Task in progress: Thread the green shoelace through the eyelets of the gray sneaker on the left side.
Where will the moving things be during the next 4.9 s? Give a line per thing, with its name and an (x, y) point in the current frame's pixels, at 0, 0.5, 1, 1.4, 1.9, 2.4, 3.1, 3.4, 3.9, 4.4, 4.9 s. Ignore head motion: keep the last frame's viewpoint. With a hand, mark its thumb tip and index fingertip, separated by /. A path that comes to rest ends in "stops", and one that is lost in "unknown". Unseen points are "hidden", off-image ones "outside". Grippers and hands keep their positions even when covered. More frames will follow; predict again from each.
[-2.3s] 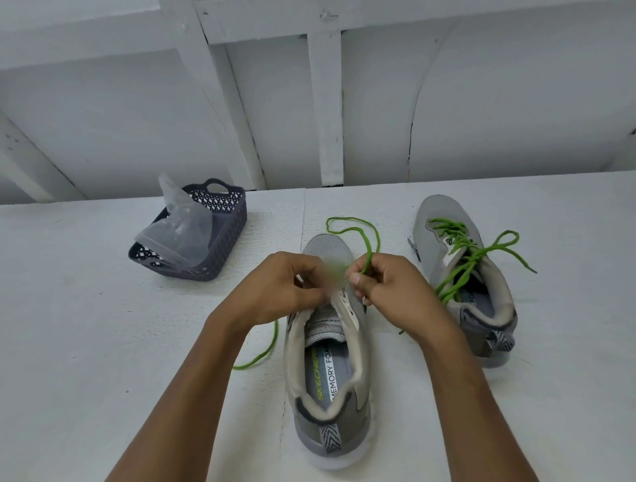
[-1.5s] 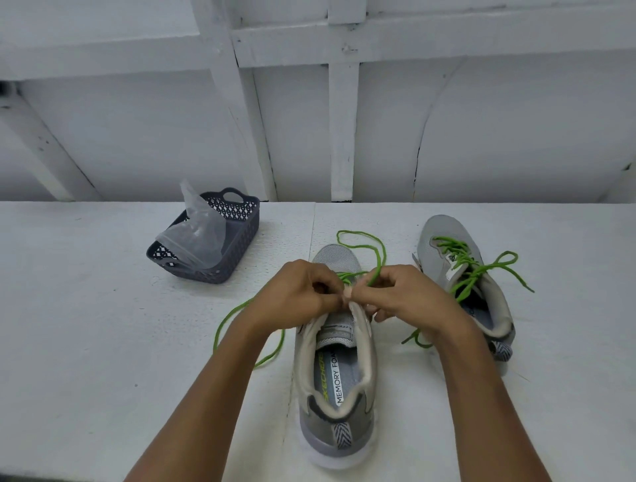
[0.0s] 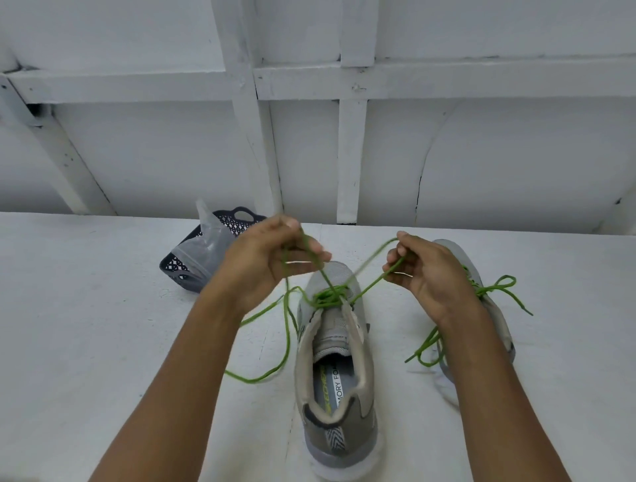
gray sneaker: (336, 368) (336, 368) (343, 359) (358, 359) (342, 361) (342, 361) (342, 361) (340, 360) (346, 362) stops
green shoelace: (330, 295) (325, 292) (303, 295) (329, 293) (336, 298) (331, 295) (323, 296) (320, 295) (318, 298) (323, 295) (324, 294)
left hand: (305, 228)/(302, 237) (314, 303)/(310, 306) (275, 230)/(266, 245) (324, 297)/(319, 312) (323, 297)/(324, 310) (310, 282)/(314, 285) (245, 273)/(258, 271) (265, 305)/(261, 301) (303, 295)/(307, 296) (306, 295)/(313, 297) (313, 297)/(318, 300)
right hand: (396, 233)/(399, 252) (344, 286)/(361, 287) (359, 312)/(365, 308) (378, 295)/(391, 300) (349, 300)/(363, 295) (351, 284)/(352, 285) (337, 271)/(340, 272) (309, 303)/(320, 310) (340, 309)/(329, 311) (332, 314)/(328, 311) (337, 317)/(327, 311)

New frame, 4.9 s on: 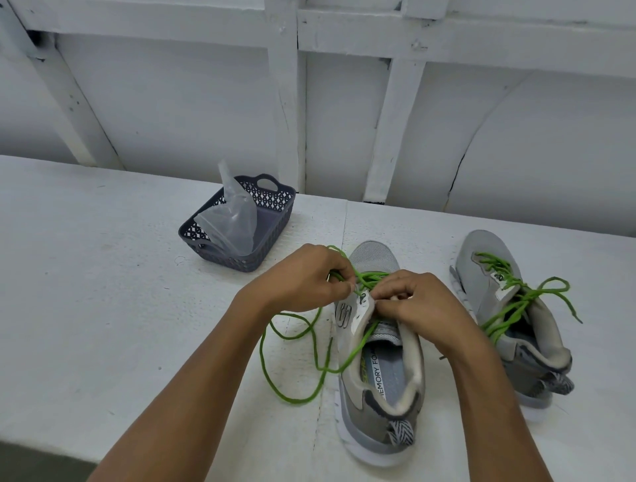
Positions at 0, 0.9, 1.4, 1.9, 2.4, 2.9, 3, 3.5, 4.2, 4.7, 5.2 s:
green shoelace: (364, 282) (368, 281) (376, 283) (389, 286) (387, 289) (385, 286) (383, 284) (390, 290) (386, 287) (388, 283) (391, 283)
left hand: (350, 284)/(353, 288) (362, 288)/(361, 290) (360, 292)/(369, 271) (357, 289)/(361, 243) (355, 290)/(360, 244) (355, 292)/(364, 252) (354, 292)/(363, 252) (378, 273)/(384, 259) (372, 207)/(364, 225) (396, 248)/(393, 208) (316, 168)/(328, 184)
right hand: (373, 307)/(364, 301) (365, 301)/(359, 306) (459, 234)/(469, 236) (456, 213)/(464, 237) (470, 207)/(480, 238) (422, 253)/(435, 277) (422, 256)/(434, 276) (412, 244)/(414, 274) (439, 240)/(445, 271) (437, 233)/(433, 261) (427, 252)/(420, 275)

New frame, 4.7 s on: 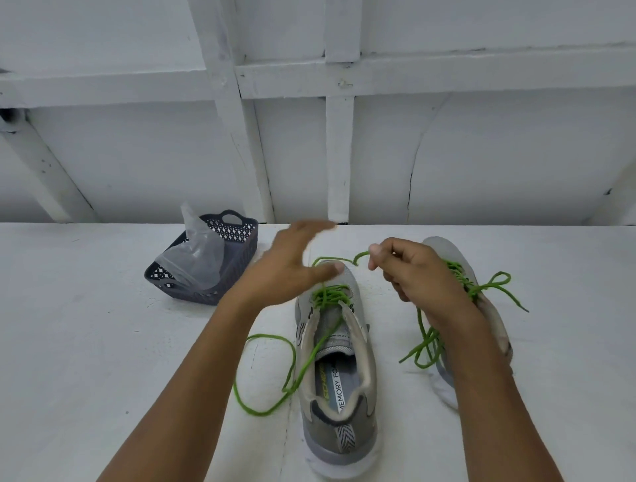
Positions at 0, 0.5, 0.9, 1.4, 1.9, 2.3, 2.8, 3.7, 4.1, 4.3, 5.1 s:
green shoelace: (332, 296) (330, 296) (331, 297) (344, 272) (347, 285) (347, 287) (339, 284) (330, 302) (330, 300) (330, 302) (311, 311)
left hand: (341, 263)/(335, 226) (259, 199)/(271, 212) (331, 274)/(334, 272) (342, 316)/(346, 304) (340, 317)/(339, 304) (342, 316)/(339, 307) (342, 316)/(345, 315) (312, 277)/(308, 291) (250, 198)/(249, 215) (300, 291)/(288, 293) (315, 239)/(317, 257)
right hand: (371, 244)/(372, 270) (367, 263)/(363, 284) (373, 279)/(364, 276) (365, 286)/(363, 286) (360, 303)/(357, 298) (360, 303)/(357, 306) (350, 306)/(349, 299) (351, 312)/(353, 302) (349, 310)/(357, 300) (350, 308)/(356, 298) (340, 323)/(325, 318)

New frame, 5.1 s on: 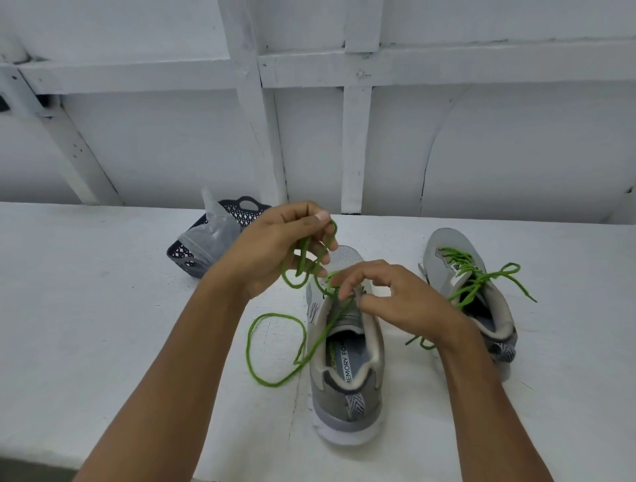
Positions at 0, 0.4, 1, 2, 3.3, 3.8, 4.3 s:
green shoelace: (324, 286) (343, 285) (343, 286) (342, 281) (328, 283) stops
left hand: (330, 218)/(332, 235) (331, 223)/(338, 236) (336, 335)/(305, 329) (293, 243)/(288, 238) (299, 285)/(303, 285) (314, 283)/(318, 285) (323, 292)/(327, 278)
right hand: (351, 300)/(337, 295) (379, 258)/(378, 254) (392, 255)/(365, 293) (345, 251)/(345, 254) (335, 301)/(326, 301) (328, 302)/(325, 297) (325, 301)/(321, 304)

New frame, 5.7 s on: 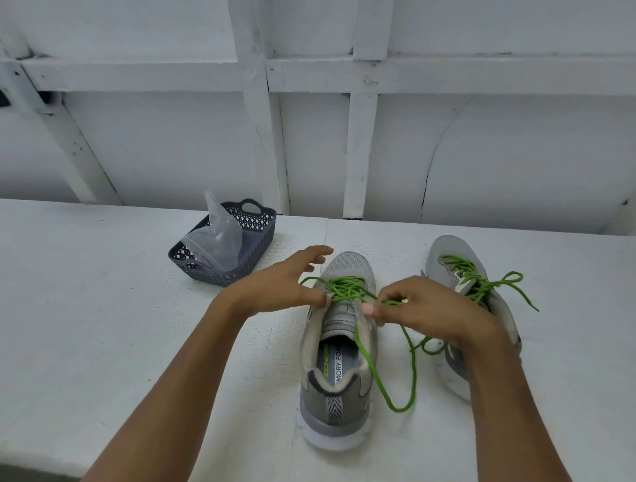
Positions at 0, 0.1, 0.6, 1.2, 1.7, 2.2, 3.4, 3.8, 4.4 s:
green shoelace: (349, 290) (349, 289) (350, 290) (367, 289) (349, 289) (349, 288) (363, 285) stops
left hand: (329, 299)/(334, 249) (327, 299)/(334, 250) (328, 299)/(337, 252) (361, 283)/(363, 279) (295, 214)/(290, 218) (281, 224)/(279, 222) (355, 309)/(355, 302) (361, 314)/(358, 305) (353, 311)/(356, 304)
right hand: (358, 304)/(378, 319) (363, 278)/(373, 303) (361, 301)/(371, 309) (385, 253)/(383, 263) (392, 255)/(385, 280) (399, 250)/(392, 281) (365, 306)/(368, 298) (361, 302)/(369, 302) (371, 304)/(369, 299)

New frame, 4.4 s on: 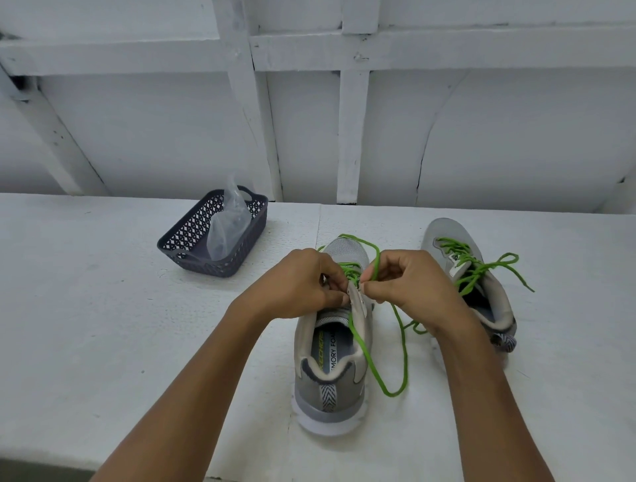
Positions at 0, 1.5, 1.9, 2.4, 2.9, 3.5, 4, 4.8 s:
green shoelace: (353, 272) (341, 278) (338, 276) (335, 281) (334, 282) (340, 277) (326, 275) (336, 274)
left hand: (346, 297)/(350, 290) (278, 222)/(269, 226) (260, 209)/(267, 225) (270, 250)/(278, 262) (299, 290)/(286, 301) (327, 270)/(331, 271) (286, 183)/(271, 205) (341, 245)/(334, 234)
right hand: (365, 289)/(362, 285) (357, 298)/(361, 280) (354, 288)/(379, 277) (351, 304)/(359, 295) (353, 277)/(344, 278) (347, 232)/(355, 253) (366, 210)/(390, 239) (358, 182)/(333, 200)

